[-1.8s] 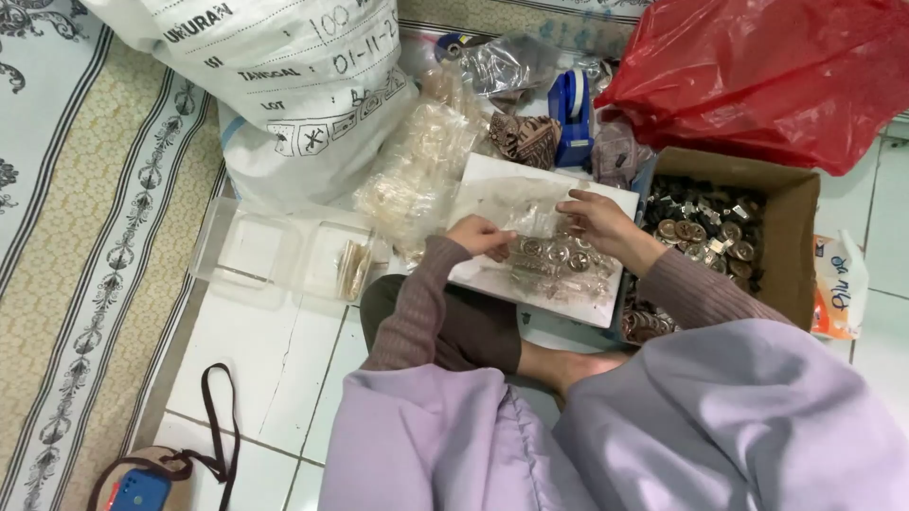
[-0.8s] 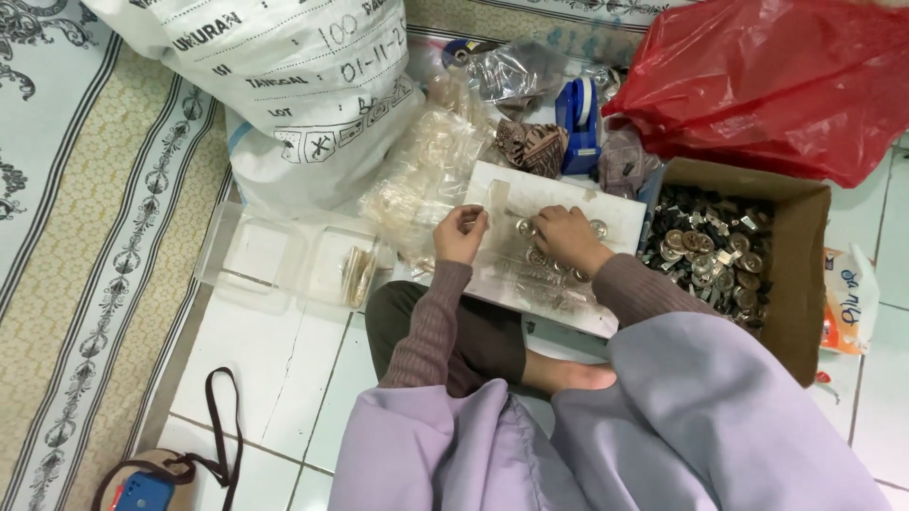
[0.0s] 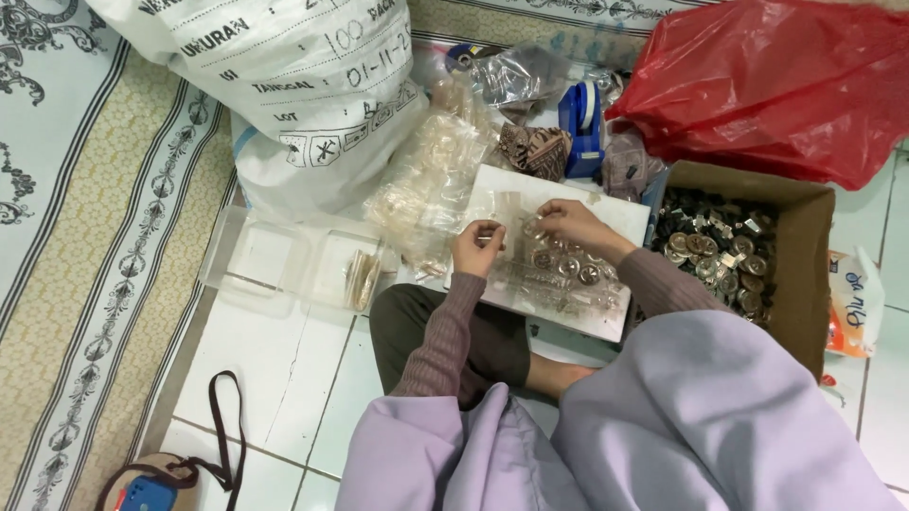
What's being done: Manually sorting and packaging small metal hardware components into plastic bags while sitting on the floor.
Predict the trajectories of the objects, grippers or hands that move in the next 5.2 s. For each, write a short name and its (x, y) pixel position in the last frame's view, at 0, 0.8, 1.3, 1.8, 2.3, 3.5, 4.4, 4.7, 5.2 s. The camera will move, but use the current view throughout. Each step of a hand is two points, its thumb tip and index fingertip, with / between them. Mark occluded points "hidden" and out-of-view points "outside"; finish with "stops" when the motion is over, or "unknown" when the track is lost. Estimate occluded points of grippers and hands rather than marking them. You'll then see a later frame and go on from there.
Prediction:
clear plastic bag: (494, 220) (498, 217) (452, 217) (518, 235) (515, 232) (511, 219) (503, 242) stops
round metal disc: hidden hidden (553, 219) (554, 224) (560, 229) (586, 217) hidden hidden hidden
left hand: (502, 231)/(499, 227) (527, 233)/(522, 226) (457, 207)/(454, 205) (540, 242)/(536, 236) (544, 245)/(540, 238) (545, 223)/(542, 221) (560, 241)/(558, 236) (566, 253)/(563, 247) (565, 250)/(559, 245)
right hand: (535, 226)/(538, 220) (533, 228)/(540, 218) (557, 232)/(554, 212) (564, 234)/(549, 217) (564, 236)/(568, 221) (579, 196)/(579, 207) (598, 241)/(582, 223) (596, 234)/(587, 216) (591, 212)/(598, 211)

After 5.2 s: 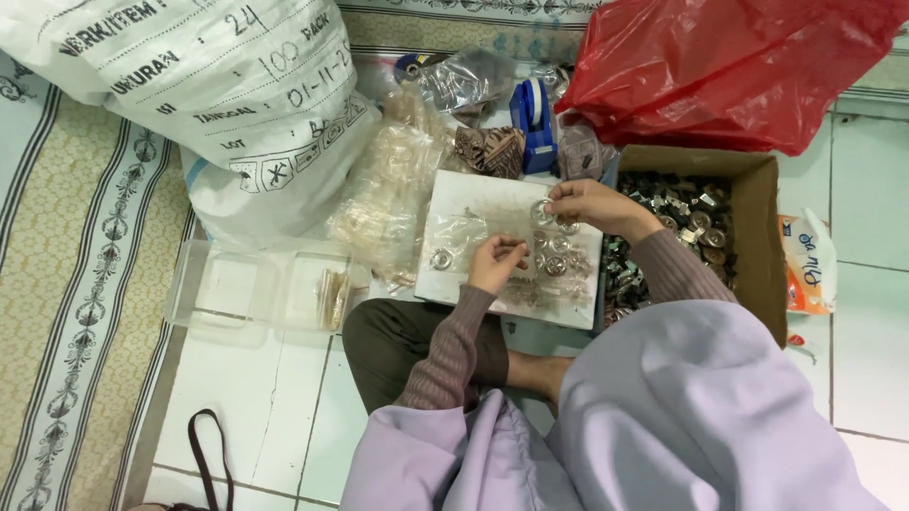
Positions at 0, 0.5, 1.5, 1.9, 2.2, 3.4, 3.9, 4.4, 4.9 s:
clear plastic bag: (469, 238) (463, 239) (485, 238) (485, 239) (483, 236) (440, 224) (479, 247) (481, 239) (478, 237)
round metal disc: (544, 213) (534, 234) hidden hidden hidden hidden hidden hidden hidden
round metal disc: hidden hidden hidden hidden hidden (560, 246) (560, 244) (569, 227) (539, 235)
left hand: (526, 246)/(521, 241) (522, 242)/(519, 238) (518, 235)/(515, 232) (537, 241)/(533, 237) (537, 241)/(534, 239) (455, 226)/(453, 223) (538, 243)/(535, 239) (532, 241)/(529, 236) (528, 237)/(525, 233)
right hand: (545, 207)/(551, 205) (537, 236)/(542, 230) (571, 232)/(570, 210) (569, 225)/(572, 216) (549, 224)/(552, 222) (562, 252)/(568, 232) (558, 252)/(562, 235) (554, 223)/(562, 220) (534, 236)/(546, 229)

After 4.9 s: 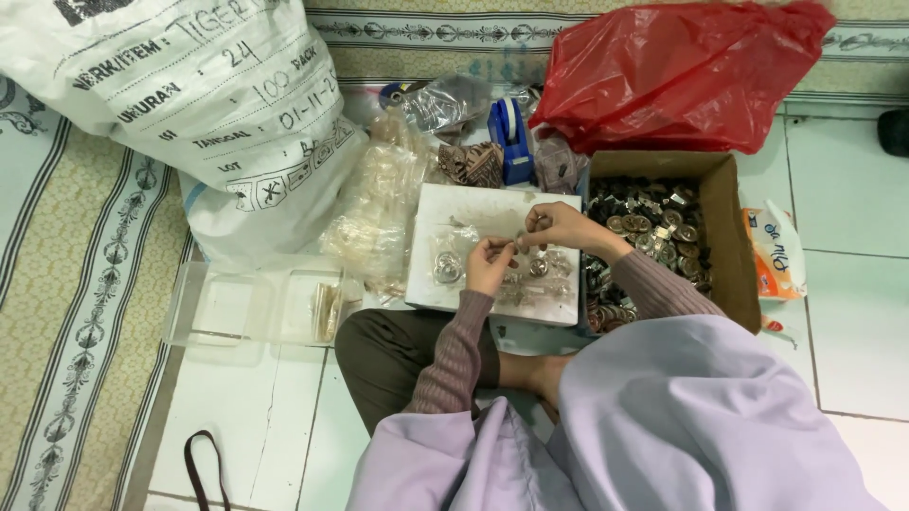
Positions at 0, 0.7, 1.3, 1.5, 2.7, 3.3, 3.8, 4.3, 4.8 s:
clear plastic bag: (466, 248) (438, 235) (479, 254) (478, 253) (423, 236) (478, 232) (482, 232) stops
round metal disc: (501, 246) (501, 246) (501, 246) (501, 246) (501, 246) (517, 239) (529, 233) (544, 225) (532, 234)
round metal disc: (496, 264) (496, 264) (496, 264) (496, 264) (496, 264) hidden hidden hidden (559, 232)
left hand: (513, 245)/(511, 242) (450, 237)/(450, 235) (521, 246)/(518, 242) (517, 246)/(515, 241) (428, 230)/(422, 231) (496, 233)/(493, 230) (500, 233)/(498, 230) (531, 236)/(528, 232) (530, 239)/(528, 235)
right hand: (518, 242)/(529, 236) (531, 256)/(526, 235) (534, 260)/(532, 237) (528, 261)/(531, 247) (526, 228)/(532, 223) (512, 270)/(513, 228) (521, 249)/(520, 236) (544, 224)/(555, 223) (538, 230)/(551, 224)

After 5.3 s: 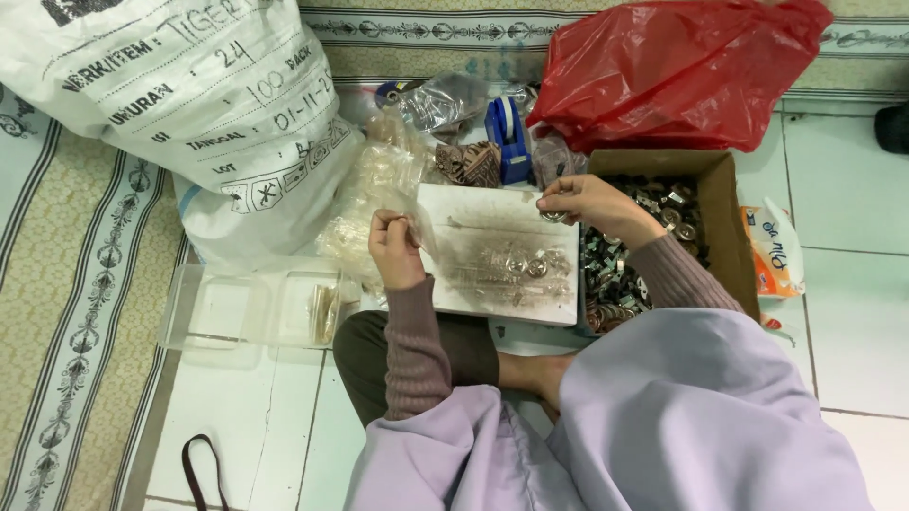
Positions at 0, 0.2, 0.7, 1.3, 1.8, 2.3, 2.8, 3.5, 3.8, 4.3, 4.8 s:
clear plastic bag: (405, 227) (443, 226) (475, 236) (405, 245) (470, 252) (466, 256) (468, 254) (465, 254) (492, 248) (484, 245) (489, 232)
round metal disc: (552, 209) (540, 206) (524, 212) hidden hidden hidden hidden hidden hidden hidden hidden
round metal disc: (516, 264) (516, 264) (516, 264) (516, 264) (522, 239) (528, 215) (517, 227) hidden hidden hidden hidden
round metal disc: (537, 267) (537, 267) (537, 267) (537, 267) (537, 267) (537, 267) (537, 267) (537, 267) (543, 262) (535, 239) hidden
left hand: (404, 221)/(398, 222) (472, 222)/(472, 219) (514, 229)/(512, 225) (394, 232)/(392, 230) (501, 246)/(498, 243) (503, 249)/(502, 244) (502, 247)/(501, 243) (478, 241)/(478, 238) (515, 240)/(513, 236) (519, 238)/(516, 234) (480, 225)/(478, 222)
right hand: (540, 203)/(543, 200) (536, 202)/(530, 193) (521, 219)/(520, 203) (536, 265)/(528, 245) (521, 276)/(525, 265) (535, 209)/(534, 207) (519, 227)/(514, 224) (541, 278)/(541, 259) (539, 269)/(543, 261) (537, 241)/(540, 235) (521, 243)/(520, 193)

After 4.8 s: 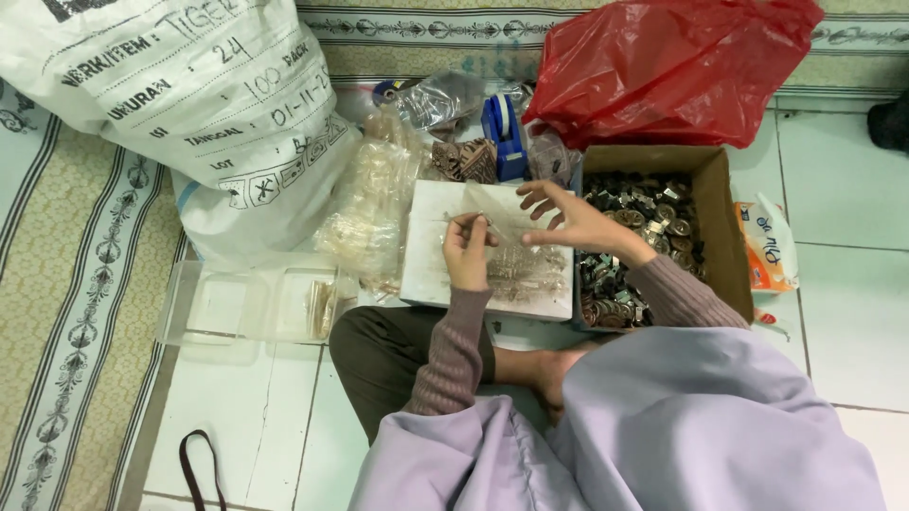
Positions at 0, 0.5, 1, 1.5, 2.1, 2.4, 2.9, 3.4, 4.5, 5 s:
clear plastic bag: (490, 227) (525, 191) (537, 169) (503, 199) (490, 218) (503, 218) (506, 218) (502, 219) (510, 214) (512, 228)
left hand: (481, 221)/(479, 217) (469, 209)/(456, 193) (517, 265)/(515, 240) (524, 256)/(520, 233) (509, 240)/(495, 228) (512, 247)/(491, 222) (498, 232)/(489, 228) (499, 225)/(492, 220) (499, 239)/(491, 230) (518, 251)/(516, 242)
right hand: (522, 238)/(521, 189) (527, 204)/(511, 209) (559, 178)/(522, 194) (526, 236)/(526, 225) (534, 221)/(532, 207) (522, 235)/(523, 229) (518, 241)/(506, 229) (522, 238)/(509, 225) (516, 218)/(543, 223) (528, 215)/(529, 218)

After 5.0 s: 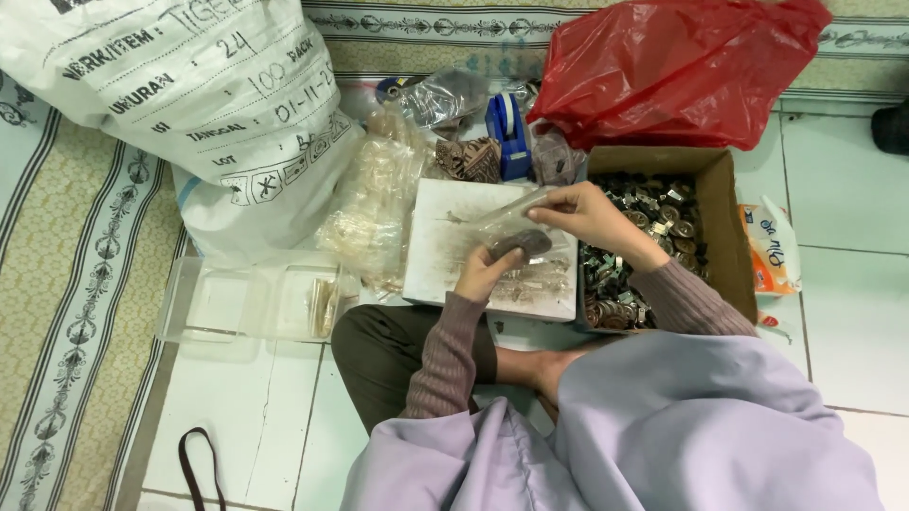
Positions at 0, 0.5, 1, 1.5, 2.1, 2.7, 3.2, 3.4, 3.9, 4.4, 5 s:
clear plastic bag: (514, 230) (512, 224) (524, 229) (523, 220) (519, 220) (508, 236) (504, 240) (505, 240) (500, 239) (505, 244) (505, 252)
left hand: (520, 253)/(517, 244) (515, 242)/(502, 228) (521, 244)/(505, 230) (515, 246)/(500, 230) (497, 232)/(498, 226) (481, 228)/(486, 215) (464, 230)/(471, 232) (460, 229)/(473, 230) (483, 235)/(470, 211) (468, 231)/(479, 227) (488, 239)/(476, 247)
right hand: (531, 217)/(532, 220) (535, 240)/(526, 226) (536, 259)/(514, 220) (540, 236)/(523, 215) (534, 235)/(521, 227) (541, 218)/(529, 209) (548, 215)/(533, 227) (547, 221)/(536, 230) (535, 228)/(533, 222) (542, 224)/(532, 226) (534, 236)/(528, 229)

